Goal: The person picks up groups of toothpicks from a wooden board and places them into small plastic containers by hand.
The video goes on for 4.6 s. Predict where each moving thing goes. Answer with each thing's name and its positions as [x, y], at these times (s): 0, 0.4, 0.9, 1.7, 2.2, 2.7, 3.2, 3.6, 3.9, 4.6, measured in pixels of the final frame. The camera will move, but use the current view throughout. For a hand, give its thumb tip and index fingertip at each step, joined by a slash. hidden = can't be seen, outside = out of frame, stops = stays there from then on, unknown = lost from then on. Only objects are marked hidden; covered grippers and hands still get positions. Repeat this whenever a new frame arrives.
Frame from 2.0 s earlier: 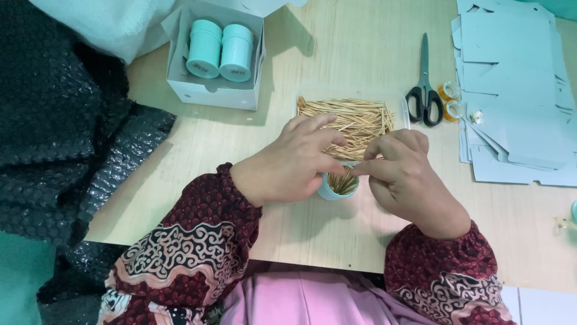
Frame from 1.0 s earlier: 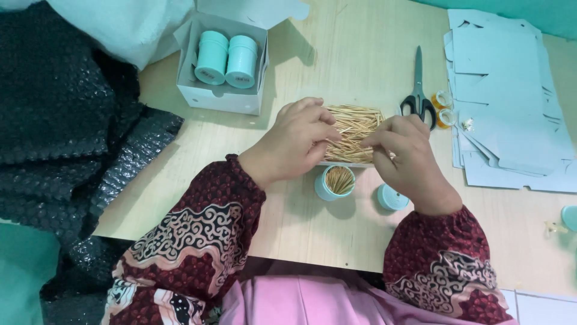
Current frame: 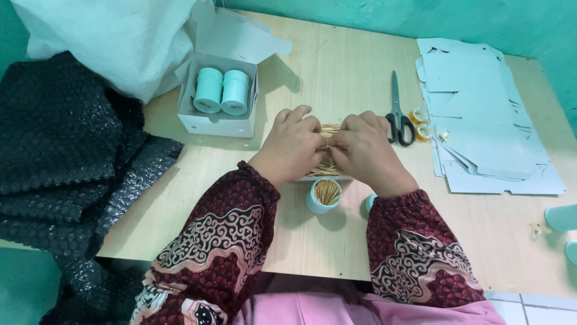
small bunch of toothpicks: [325, 147] [329, 143] [345, 158] [348, 154] [347, 157] [352, 161] [349, 184] [341, 188] [338, 189] [333, 189]
left hand: [325, 150]/[321, 146] [325, 139]/[320, 142] [341, 161]/[341, 158] [343, 164]/[351, 159] [345, 163]/[350, 158] [348, 167]/[355, 162] [323, 177]/[350, 178] [315, 182]/[339, 185] [314, 184]/[335, 186] [304, 178]/[328, 182]
right hand: [327, 148]/[335, 146] [333, 144]/[332, 134] [351, 155]/[348, 153] [323, 176]/[353, 132] [327, 179]/[346, 140] [357, 160]/[357, 149] [357, 172]/[359, 169] [345, 178]/[346, 178] [342, 178]/[342, 178] [339, 180]/[340, 181]

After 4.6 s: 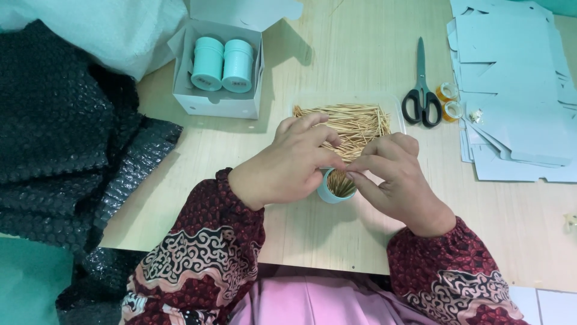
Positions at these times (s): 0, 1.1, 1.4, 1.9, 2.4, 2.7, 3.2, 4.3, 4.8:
left hand: [310, 167]/[337, 171] [316, 171]/[344, 175] [317, 171]/[343, 175] [317, 164]/[339, 168] [318, 164]/[342, 170] [317, 165]/[343, 171] [319, 159]/[342, 170] [313, 138]/[318, 138] [316, 123]/[325, 110]
right hand: [350, 170]/[351, 171] [381, 168]/[360, 174] [377, 169]/[356, 174] [376, 167]/[356, 171] [376, 169]/[354, 174] [380, 168]/[355, 173] [380, 168]/[354, 174] [333, 137]/[337, 136] [339, 126]/[344, 129]

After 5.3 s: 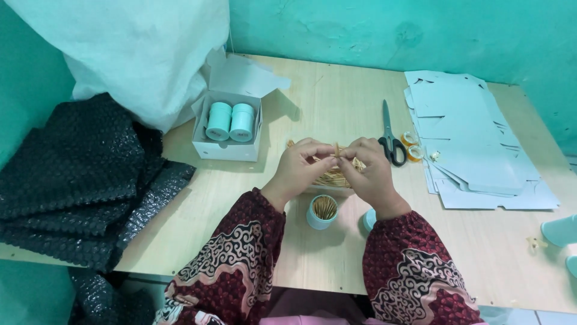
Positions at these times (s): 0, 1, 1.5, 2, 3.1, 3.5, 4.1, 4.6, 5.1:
small bunch of toothpicks: [337, 153] [334, 157] [336, 160] [342, 174] [326, 207] [322, 208] hidden hidden hidden
left hand: [335, 160]/[338, 147] [333, 162]/[337, 158] [336, 165]/[340, 161] [340, 180]/[348, 177] [308, 199]/[324, 207] [305, 197]/[318, 203] [308, 198]/[321, 203] stops
right hand: [339, 158]/[337, 160] [325, 177]/[333, 138] [340, 164]/[341, 144] [346, 171]/[344, 170] [328, 203]/[329, 202] [326, 204]/[325, 203] [338, 196]/[328, 198] [344, 191]/[328, 195] [345, 194]/[328, 197]

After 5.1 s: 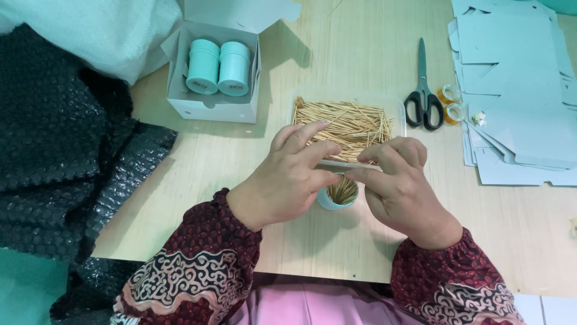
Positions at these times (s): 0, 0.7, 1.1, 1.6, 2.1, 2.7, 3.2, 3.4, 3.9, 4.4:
small bunch of toothpicks: hidden hidden hidden hidden hidden [362, 116] [343, 107] [350, 113] [354, 119] [349, 118]
left hand: [327, 174]/[336, 183] [320, 137]/[335, 138] [328, 128]/[334, 125] [327, 128]/[334, 123] [318, 113]/[338, 102] [364, 124]/[367, 107] [345, 101]/[350, 100] [356, 110]/[359, 108] [361, 119]/[363, 114] [355, 114]/[354, 118]
right hand: [369, 171]/[348, 176] [372, 138]/[360, 142] [349, 131]/[353, 125] [345, 135]/[351, 128] [350, 128]/[357, 128] [362, 120]/[363, 120] [368, 118]/[362, 117] [367, 123]/[363, 113] [364, 124]/[371, 115] [354, 142]/[364, 107]

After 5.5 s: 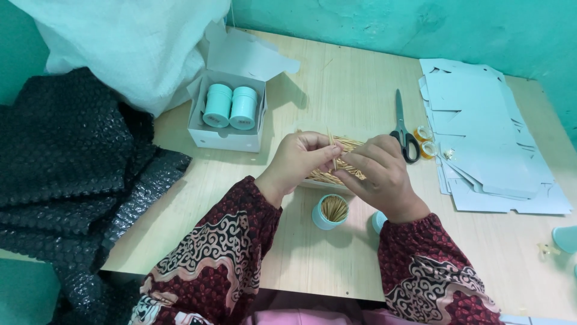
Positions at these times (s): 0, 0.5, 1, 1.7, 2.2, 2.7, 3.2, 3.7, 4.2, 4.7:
small bunch of toothpicks: [334, 152] [336, 153] [344, 162] [349, 163] [347, 193] [338, 208] [334, 210] [332, 208] hidden hidden
left hand: [341, 149]/[340, 150] [343, 156]/[342, 156] [348, 168]/[346, 170] [344, 168]/[350, 165] [344, 192]/[351, 195] [314, 197]/[338, 204] [308, 198]/[333, 204] [306, 193]/[329, 201] [308, 190]/[325, 200] [307, 192]/[323, 198]
right hand: [334, 168]/[341, 158] [327, 181]/[351, 137] [328, 185]/[344, 142] [360, 154]/[356, 144] [354, 183]/[355, 182] [342, 199]/[344, 199] [338, 201]/[340, 201] [341, 199]/[338, 199] [361, 196]/[336, 203] [359, 196]/[336, 203]

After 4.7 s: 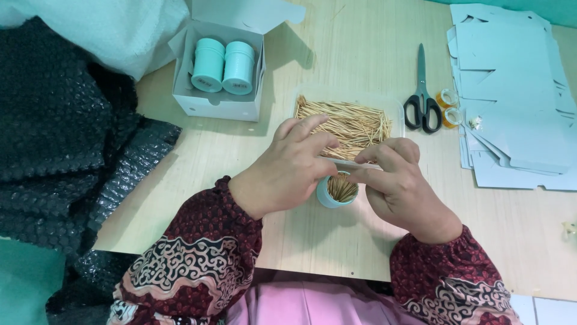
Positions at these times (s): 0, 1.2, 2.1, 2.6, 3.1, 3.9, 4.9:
small bunch of toothpicks: hidden hidden [356, 108] [359, 113] [362, 108] [359, 117] [353, 122]
left hand: [316, 166]/[334, 174] [326, 119]/[335, 119] [347, 116]/[350, 92] [358, 118]/[360, 107] [350, 111]/[358, 104] [357, 117]/[362, 113] [354, 124]/[354, 125]
right hand: [376, 171]/[349, 179] [341, 138]/[345, 133] [361, 112]/[358, 113] [358, 117]/[356, 122] [362, 113]/[361, 120] [350, 128]/[354, 129] [333, 155]/[352, 100]

